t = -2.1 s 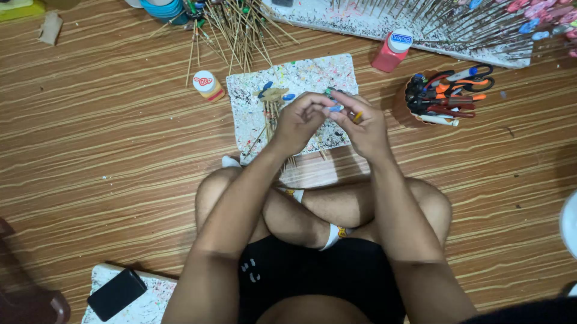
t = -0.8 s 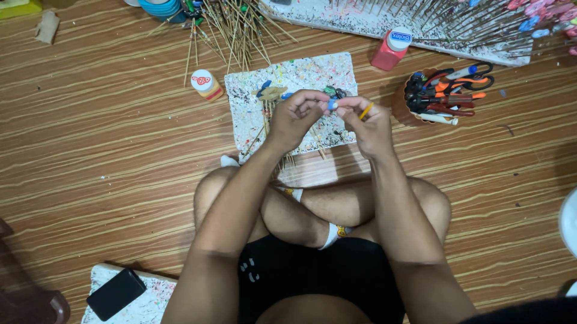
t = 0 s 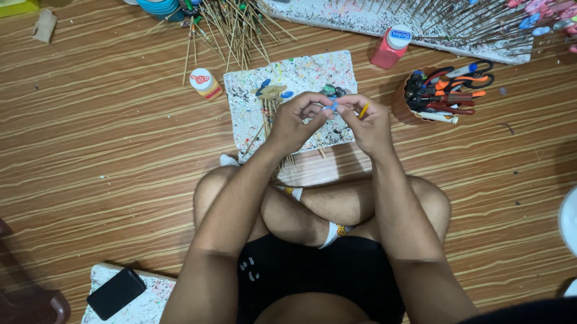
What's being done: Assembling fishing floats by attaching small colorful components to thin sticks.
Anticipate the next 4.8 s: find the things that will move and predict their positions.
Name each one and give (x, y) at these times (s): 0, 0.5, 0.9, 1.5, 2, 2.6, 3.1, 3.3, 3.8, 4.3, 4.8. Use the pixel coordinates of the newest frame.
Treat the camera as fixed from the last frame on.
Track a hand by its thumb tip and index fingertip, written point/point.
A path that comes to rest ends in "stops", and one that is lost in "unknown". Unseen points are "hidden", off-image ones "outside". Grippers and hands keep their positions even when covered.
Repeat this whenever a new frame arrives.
left hand: (328, 115)/(329, 104) (331, 110)/(332, 101) (331, 107)/(329, 94) (333, 109)/(336, 102) (331, 111)/(331, 104) (334, 111)/(334, 100) (332, 111)/(330, 100) (334, 111)/(334, 100) (328, 111)/(323, 93) (326, 107)/(327, 93) (319, 96)/(321, 84)
right hand: (337, 109)/(337, 101) (339, 106)/(339, 104) (340, 104)/(340, 96) (344, 102)/(343, 98) (333, 106)/(336, 98) (340, 104)/(340, 95) (350, 99)/(347, 91) (338, 105)/(339, 94) (334, 107)/(333, 96) (340, 101)/(338, 101) (343, 100)/(341, 97)

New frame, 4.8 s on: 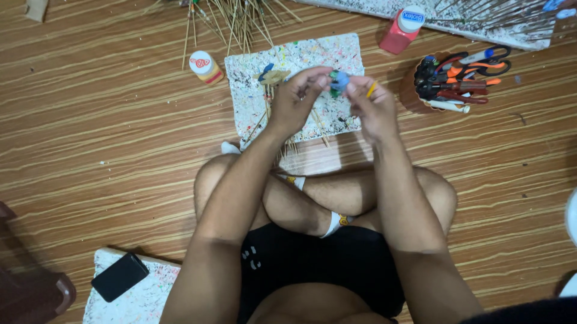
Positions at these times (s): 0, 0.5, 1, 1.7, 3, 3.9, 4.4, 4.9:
thin yellow tool: (371, 90) (371, 88) (321, 110) (390, 72) (340, 97) (352, 106) (331, 108) (338, 103)
small green float shell: hidden (309, 86) (307, 90) (321, 74) (329, 93) (329, 89) (327, 103) (329, 95)
thin wooden stick with tan tip: hidden (318, 117) (316, 119) (360, 46) (383, 87) (357, 121) (345, 137) (353, 120)
left hand: (324, 81)/(327, 68) (305, 91)/(305, 80) (302, 107)/(299, 97) (328, 77)/(331, 65) (334, 101)/(336, 83) (327, 95)/(332, 81) (324, 111)/(331, 99) (331, 100)/(337, 90)
right hand: (349, 84)/(348, 81) (351, 84)/(355, 77) (316, 117)/(321, 116) (385, 78)/(397, 44) (344, 94)/(337, 94) (336, 99)/(333, 98) (336, 111)/(333, 110) (335, 108)/(339, 110)

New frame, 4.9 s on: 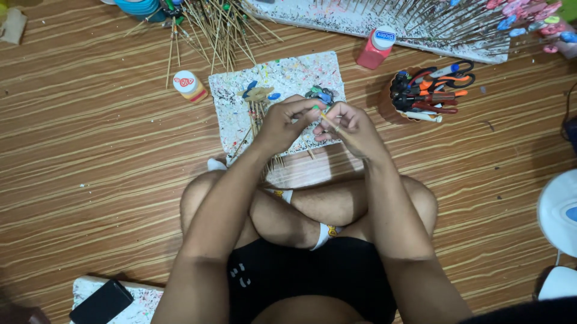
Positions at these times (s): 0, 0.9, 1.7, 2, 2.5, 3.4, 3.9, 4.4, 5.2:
thin yellow tool: (325, 116) (334, 112) (327, 117) (324, 119) (331, 119) (344, 117) (333, 129) (334, 119) (360, 109)
small green float shell: (316, 109) (324, 113) (312, 106) (315, 112) (319, 115) (325, 122) (327, 130) (329, 114) (361, 97)
thin wooden stick with tan tip: (340, 132) (351, 139) (326, 130) (334, 145) (327, 134) (316, 122) (315, 127) (315, 114) hidden
left hand: (318, 114)/(324, 104) (328, 121)/(332, 97) (315, 110)/(312, 100) (319, 117)/(312, 108) (315, 114)/(313, 111) (329, 132)/(328, 115) (330, 141)/(331, 124) (319, 116)/(321, 103) (251, 90)/(251, 91)
right hand: (322, 121)/(325, 123) (329, 115)/(333, 109) (312, 120)/(317, 96) (312, 120)/(314, 103) (315, 116)/(324, 127) (332, 127)/(330, 121) (331, 132)/(330, 126) (336, 113)/(327, 108) (363, 100)/(361, 97)

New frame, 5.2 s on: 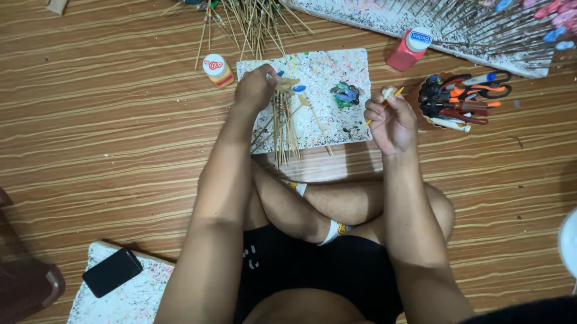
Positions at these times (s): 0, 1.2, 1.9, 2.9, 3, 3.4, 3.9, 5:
thin yellow tool: (386, 105) (367, 104) (361, 111) (370, 118) (372, 115) (395, 111) (375, 116) (379, 110)
small green float shell: (388, 93) (349, 101) (346, 116) (357, 114) (357, 109) (357, 104) (351, 105) (351, 101)
left hand: (275, 79)/(275, 80) (336, 100)/(335, 91) (343, 118)/(341, 102) (345, 114)/(351, 110) (344, 109)/(351, 106) (344, 104)/(349, 101) (350, 110)/(351, 98) (346, 103)/(349, 94)
right hand: (390, 96)/(388, 92) (350, 102)/(353, 97) (352, 116)/(345, 114) (337, 122)/(345, 99) (340, 116)/(345, 98) (353, 110)/(364, 99) (345, 111)/(348, 96) (357, 105)/(355, 100)

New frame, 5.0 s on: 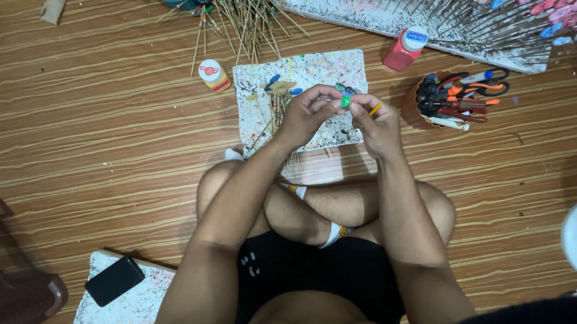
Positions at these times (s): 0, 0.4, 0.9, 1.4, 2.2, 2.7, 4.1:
left hand: (341, 104)/(343, 95) (343, 110)/(343, 102) (346, 108)/(347, 94) (347, 113)/(349, 106) (343, 108)/(344, 101) (341, 110)/(340, 107) (342, 108)/(342, 93)

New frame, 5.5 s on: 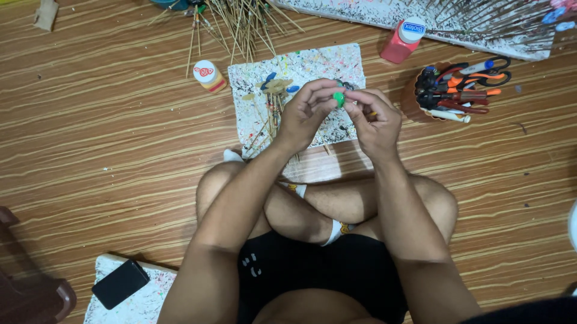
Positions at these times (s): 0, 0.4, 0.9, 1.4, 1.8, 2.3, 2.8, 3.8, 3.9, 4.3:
left hand: (337, 103)/(336, 82) (337, 101)/(338, 85) (341, 104)/(338, 87) (343, 110)/(341, 97) (343, 111)/(340, 92) (343, 112)/(341, 95) (341, 109)/(343, 97) (344, 105)/(342, 91) (347, 112)/(343, 92) (339, 101)/(337, 83)
right hand: (345, 103)/(347, 94) (345, 101)/(349, 96) (347, 102)/(348, 94) (350, 100)/(350, 100) (358, 96)/(354, 93) (358, 97)/(351, 96) (350, 103)/(350, 97) (349, 100)/(350, 91) (349, 99)/(351, 91) (343, 106)/(342, 93)

